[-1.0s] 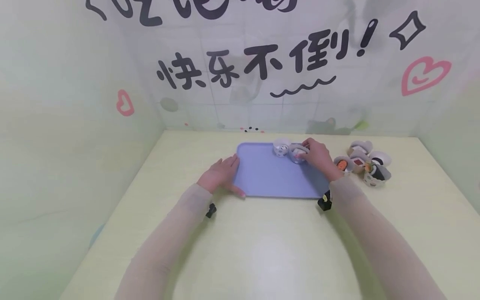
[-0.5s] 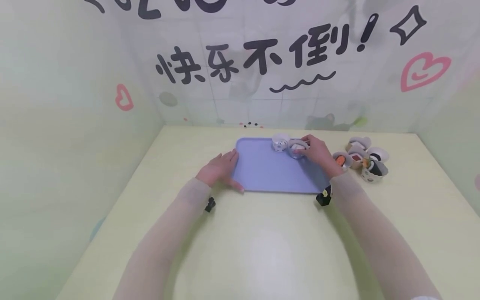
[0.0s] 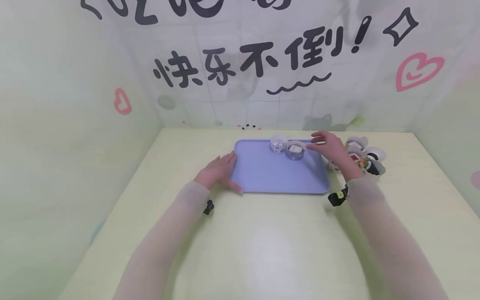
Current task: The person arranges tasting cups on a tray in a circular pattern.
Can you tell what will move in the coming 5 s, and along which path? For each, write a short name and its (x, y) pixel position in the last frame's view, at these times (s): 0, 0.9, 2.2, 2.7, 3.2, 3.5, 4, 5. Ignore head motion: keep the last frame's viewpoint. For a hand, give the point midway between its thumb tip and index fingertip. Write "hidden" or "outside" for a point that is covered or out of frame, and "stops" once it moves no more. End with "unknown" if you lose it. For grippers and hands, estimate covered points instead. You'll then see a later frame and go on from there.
right hand: (302, 140) (341, 142) (375, 159) (372, 160) (376, 161) (377, 162) (374, 164) (369, 167)

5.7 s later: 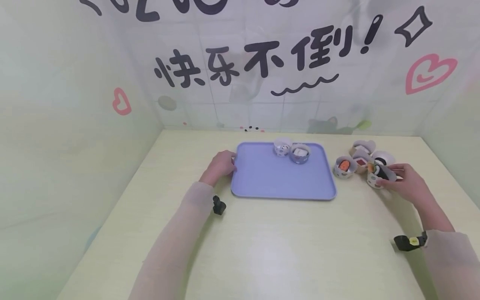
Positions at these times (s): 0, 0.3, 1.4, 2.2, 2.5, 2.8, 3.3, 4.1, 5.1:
tasting cup with seaweed hand roll: (380, 176) (381, 175) (382, 173) (380, 173) (378, 173) (376, 173) (371, 173) (362, 173) (328, 169)
right hand: (377, 174) (377, 173) (378, 172) (376, 173) (373, 172) (372, 172) (367, 173) (354, 171) (321, 166)

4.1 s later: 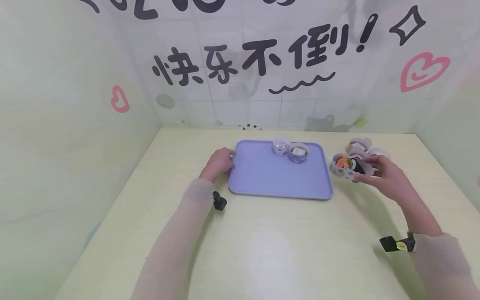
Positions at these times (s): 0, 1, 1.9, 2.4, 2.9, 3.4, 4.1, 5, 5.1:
tasting cup with seaweed hand roll: (358, 169) (325, 166) (305, 166) stops
right hand: (350, 168) (318, 163) (301, 164) (298, 161) (300, 159) (305, 158) (319, 157) (344, 152) (347, 151)

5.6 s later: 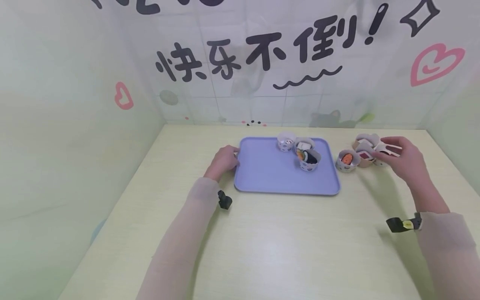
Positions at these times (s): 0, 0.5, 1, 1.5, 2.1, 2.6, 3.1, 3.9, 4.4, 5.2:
tasting cup with black-banded white sushi: (385, 153) (385, 153) (385, 153) (385, 154) (385, 154) (385, 153) (387, 151) (381, 146) (355, 150) (318, 159)
right hand: (370, 144) (383, 143) (387, 146) (380, 149) (378, 151) (377, 151) (380, 149) (372, 142) (346, 146) (311, 157)

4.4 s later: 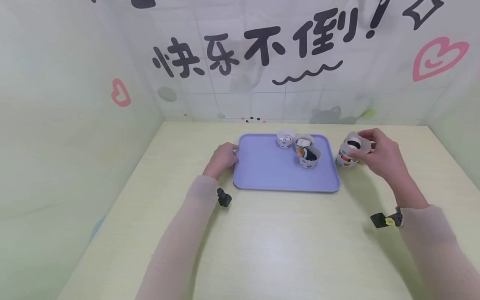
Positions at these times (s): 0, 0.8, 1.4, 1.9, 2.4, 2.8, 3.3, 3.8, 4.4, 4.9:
tasting cup with black-banded white sushi: (355, 147) (317, 156) (306, 169) stops
right hand: (346, 143) (310, 154) (298, 166) (297, 172) (302, 169) (304, 168) (305, 167) (302, 166) (313, 161) (329, 162)

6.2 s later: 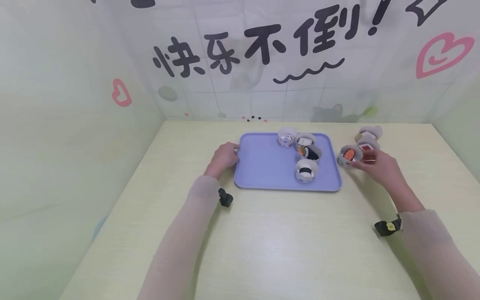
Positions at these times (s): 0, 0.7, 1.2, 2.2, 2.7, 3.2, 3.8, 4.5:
tasting cup with orange salmon sushi: (349, 156) (349, 156) (350, 155) (339, 152) (327, 154) (311, 156) (291, 166) (289, 176)
right hand: (349, 157) (343, 154) (345, 152) (332, 151) (320, 153) (305, 156) (286, 165) (284, 175)

